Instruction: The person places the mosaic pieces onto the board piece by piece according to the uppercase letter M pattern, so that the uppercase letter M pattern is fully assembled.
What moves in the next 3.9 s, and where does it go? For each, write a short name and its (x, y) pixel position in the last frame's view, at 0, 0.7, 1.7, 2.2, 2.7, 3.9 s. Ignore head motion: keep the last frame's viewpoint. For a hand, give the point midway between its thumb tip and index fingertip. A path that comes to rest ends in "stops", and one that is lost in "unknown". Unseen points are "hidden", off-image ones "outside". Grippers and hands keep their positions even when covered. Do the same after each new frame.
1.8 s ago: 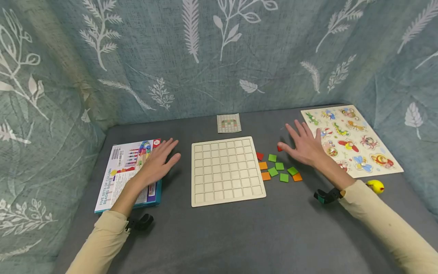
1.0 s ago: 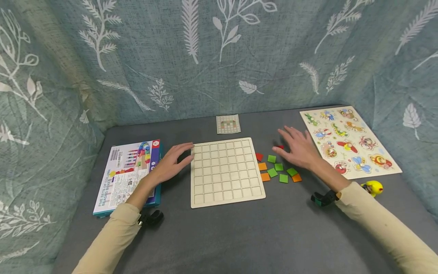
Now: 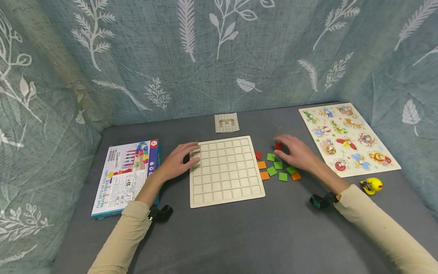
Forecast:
right hand: (265, 146) (258, 147) (255, 155) (251, 155) stops

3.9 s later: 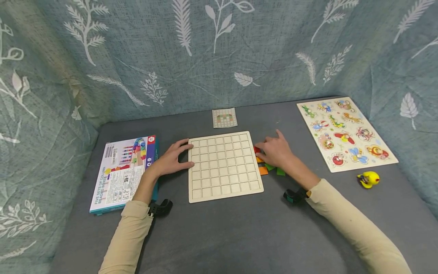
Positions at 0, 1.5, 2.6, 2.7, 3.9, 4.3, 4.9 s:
red quarter-circle mosaic piece: (257, 150) (258, 150) (251, 145) (250, 145) (236, 149) (230, 147) (219, 154)
right hand: (246, 150) (246, 151) (240, 147) (238, 147) (223, 153) (216, 151) (208, 154)

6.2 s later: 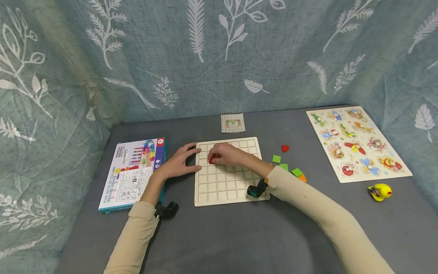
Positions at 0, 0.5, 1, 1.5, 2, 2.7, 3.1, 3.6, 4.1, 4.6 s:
right hand: (202, 160) (201, 163) (202, 163) (202, 164) (202, 163) (204, 163) (211, 169) (259, 169) (281, 171) (285, 173)

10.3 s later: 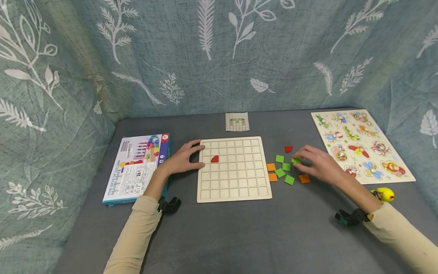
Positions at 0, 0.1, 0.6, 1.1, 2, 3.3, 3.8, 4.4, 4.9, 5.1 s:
green square mosaic piece: (296, 161) (295, 159) (289, 157) (279, 158) (275, 157) (263, 155) (256, 156) (245, 156) (238, 156) (235, 156)
right hand: (283, 163) (282, 162) (276, 159) (268, 161) (263, 160) (251, 158) (245, 158) (234, 158) (228, 158) (224, 158)

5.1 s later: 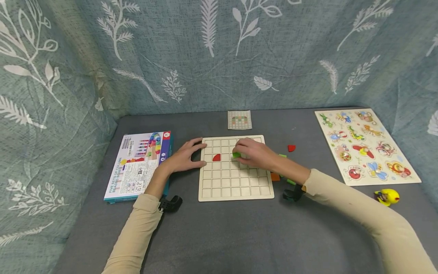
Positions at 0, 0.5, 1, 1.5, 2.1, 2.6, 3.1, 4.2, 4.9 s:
green square mosaic piece: (237, 155) (232, 158) (227, 157) stops
right hand: (226, 157) (222, 159) (217, 159) (215, 160) (215, 159) (214, 159) (214, 160) (213, 159) (253, 168)

